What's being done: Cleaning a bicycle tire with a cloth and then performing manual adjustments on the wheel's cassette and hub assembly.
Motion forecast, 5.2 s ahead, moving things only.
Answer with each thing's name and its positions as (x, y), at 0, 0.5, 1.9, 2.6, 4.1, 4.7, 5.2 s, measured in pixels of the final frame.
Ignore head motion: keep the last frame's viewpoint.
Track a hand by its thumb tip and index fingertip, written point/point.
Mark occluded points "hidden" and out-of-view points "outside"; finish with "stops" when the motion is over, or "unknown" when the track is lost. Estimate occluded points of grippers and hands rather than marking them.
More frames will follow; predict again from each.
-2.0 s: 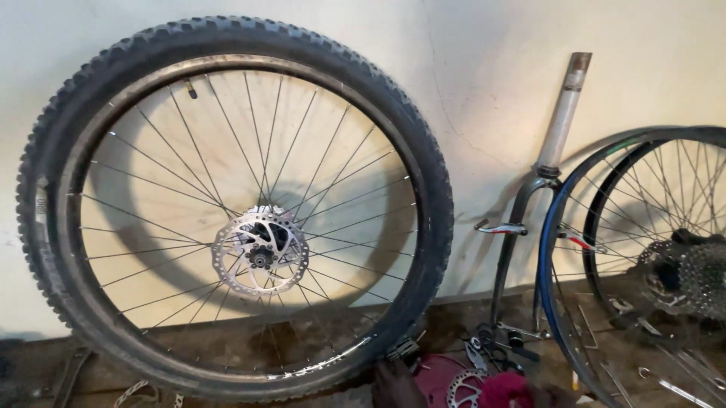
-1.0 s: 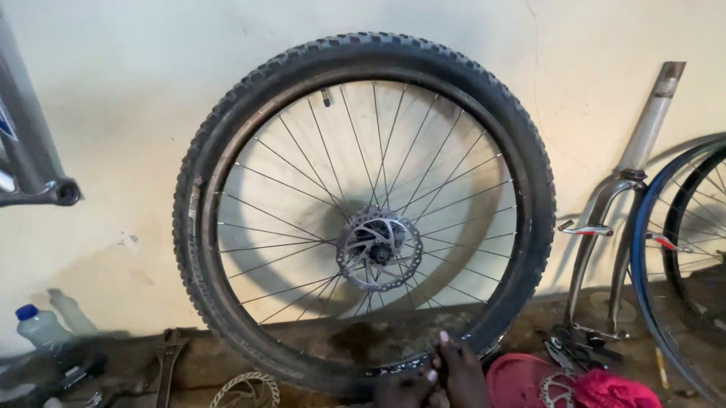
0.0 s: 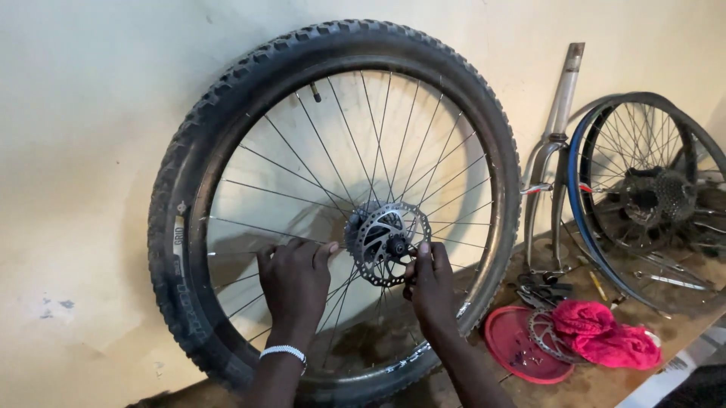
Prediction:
black folding multi-tool: (413, 270) (405, 269) (397, 244) (398, 242) (412, 243) (411, 244) (403, 243)
bicycle wheel with knobby tire and disc rotor: (389, 243) (390, 242) (387, 239) (391, 238) (403, 239) (396, 238) (392, 237)
left hand: (335, 242)/(323, 251) (329, 244)/(325, 253) (332, 241)/(320, 253) (337, 241)/(324, 253) (352, 256)/(331, 269) (349, 251)/(328, 267) (338, 247)/(316, 266)
right hand: (428, 243)/(412, 254) (419, 244)/(404, 257) (412, 242)/(407, 258) (416, 231)/(405, 253) (440, 231)/(426, 249) (421, 218)/(420, 245) (404, 219)/(403, 241)

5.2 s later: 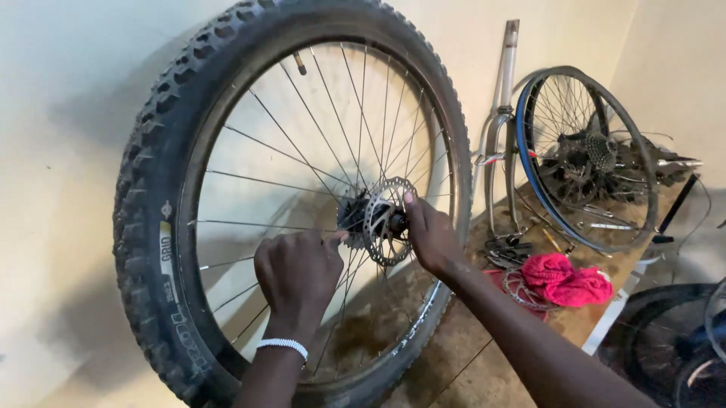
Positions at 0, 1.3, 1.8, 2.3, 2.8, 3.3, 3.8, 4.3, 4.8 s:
black folding multi-tool: (403, 221) (432, 220) (423, 224) (423, 237) (427, 228) (422, 229) stops
bicycle wheel with knobby tire and disc rotor: (383, 220) (391, 218) (392, 218) stops
left hand: (342, 234)/(319, 258) (337, 231)/(318, 245) (341, 235)/(323, 252) (348, 231)/(330, 249) (356, 230)/(330, 249) (355, 227)/(328, 247) (348, 231)/(325, 244) stops
right hand: (404, 195)/(399, 220) (415, 227)/(415, 226) (409, 212)/(422, 243) (414, 228)/(413, 240) (423, 219)/(423, 227) (422, 222)/(416, 225) (419, 219)/(417, 221) (412, 218)/(413, 223) (414, 223)/(415, 239)

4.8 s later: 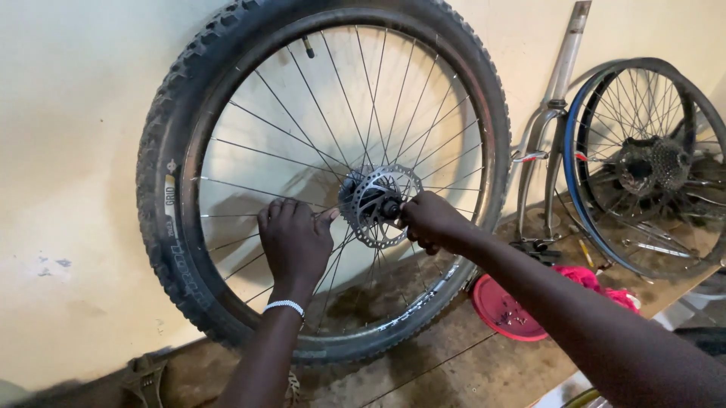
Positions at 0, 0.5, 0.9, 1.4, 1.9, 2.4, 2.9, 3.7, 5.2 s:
right hand: (403, 211)/(401, 227) (404, 207)/(402, 220) (407, 202)/(408, 212) (402, 227)/(411, 234) (406, 207)/(411, 216) (402, 196)/(407, 208) (405, 184)/(397, 224) (406, 200)/(408, 210) (404, 221)/(411, 225)

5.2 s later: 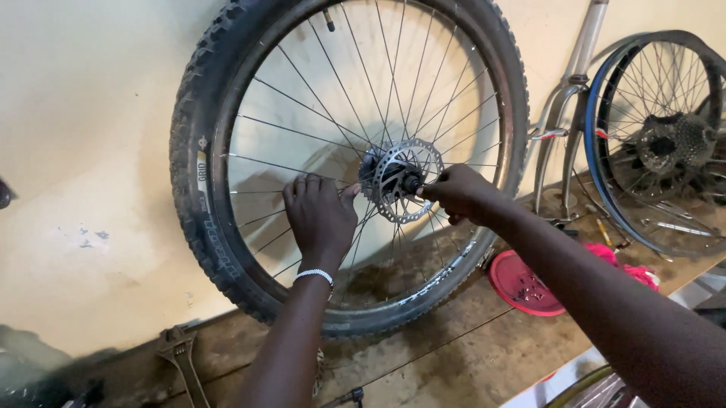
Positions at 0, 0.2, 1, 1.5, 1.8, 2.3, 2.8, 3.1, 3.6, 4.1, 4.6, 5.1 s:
black folding multi-tool: (429, 192) (432, 198) (426, 198) (430, 193) (427, 193) (444, 193) (443, 188) (443, 188) (437, 186) stops
left hand: (358, 187)/(333, 194) (360, 185)/(333, 194) (359, 184)/(333, 195) (356, 187)/(333, 198) (358, 186)/(333, 195) (357, 193)/(336, 199) (341, 195)/(337, 198) (338, 192)/(338, 195) (333, 197)/(335, 194) stops
right hand: (428, 196)/(435, 201) (427, 194)/(423, 205) (422, 196)/(420, 205) (423, 204)/(433, 217) (420, 194)/(438, 209) (436, 180)/(427, 197) (439, 178)/(443, 187) (430, 181)/(437, 193) (427, 195)/(434, 209) (424, 184)/(444, 215) (427, 181)/(421, 189) (425, 196)/(436, 200)

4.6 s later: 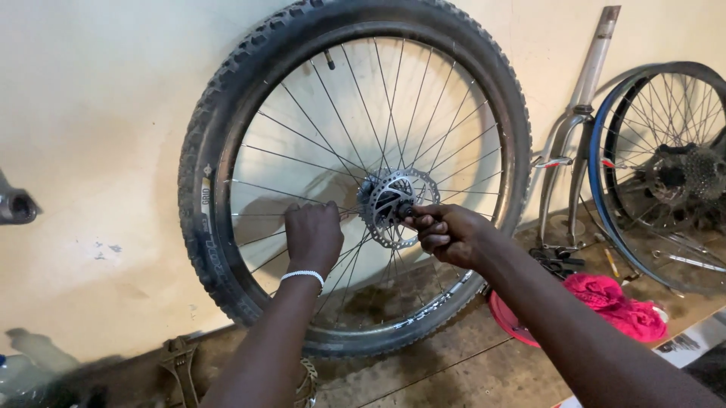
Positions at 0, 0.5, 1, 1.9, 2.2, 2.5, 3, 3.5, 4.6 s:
black folding multi-tool: (422, 218) (427, 219) (436, 212) (426, 216) (434, 218) (432, 220) (428, 213) (432, 219) (428, 239)
left hand: (327, 222)/(328, 221) (325, 223)/(328, 223) (328, 222)/(329, 219) (327, 223)/(329, 221) (327, 224)/(329, 222) (329, 224)/(330, 221) (330, 225)/(330, 221) (332, 226)/(332, 222) (426, 212)/(437, 221)
right hand: (416, 210)/(410, 217) (415, 224)/(426, 227) (413, 213)/(428, 230) (417, 220)/(423, 227) (424, 222)/(437, 219) (430, 198)/(422, 230) (421, 224)/(419, 210) (432, 200)/(431, 228) (436, 240)/(430, 227)

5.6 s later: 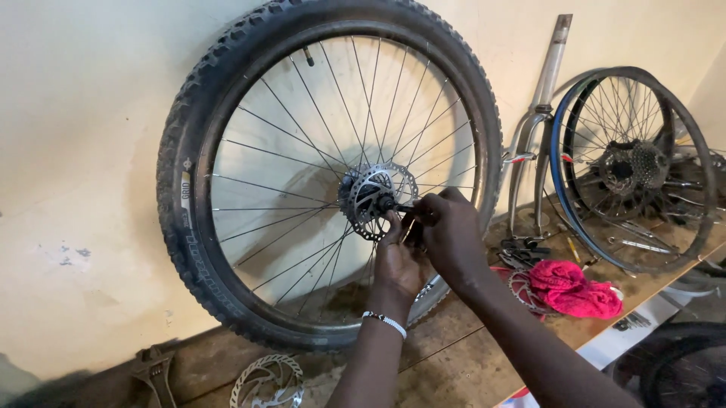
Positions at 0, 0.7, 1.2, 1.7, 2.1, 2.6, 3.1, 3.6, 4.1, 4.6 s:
left hand: (393, 210)/(412, 213) (396, 209)/(414, 212) (405, 209)/(409, 210) (404, 203)/(416, 210) (408, 206)/(413, 216) (411, 194)/(423, 209) (406, 198)/(415, 213) (404, 207)/(413, 210) (396, 203)/(412, 214) (412, 210)/(410, 205)
right hand: (417, 218)/(415, 211) (423, 225)/(421, 219) (415, 225)/(424, 198) (420, 222)/(421, 218) (416, 225)/(425, 214) (426, 225)/(423, 218) (422, 222)/(427, 207) (429, 225)/(413, 207) (421, 228)/(419, 221) (423, 208)/(434, 207)

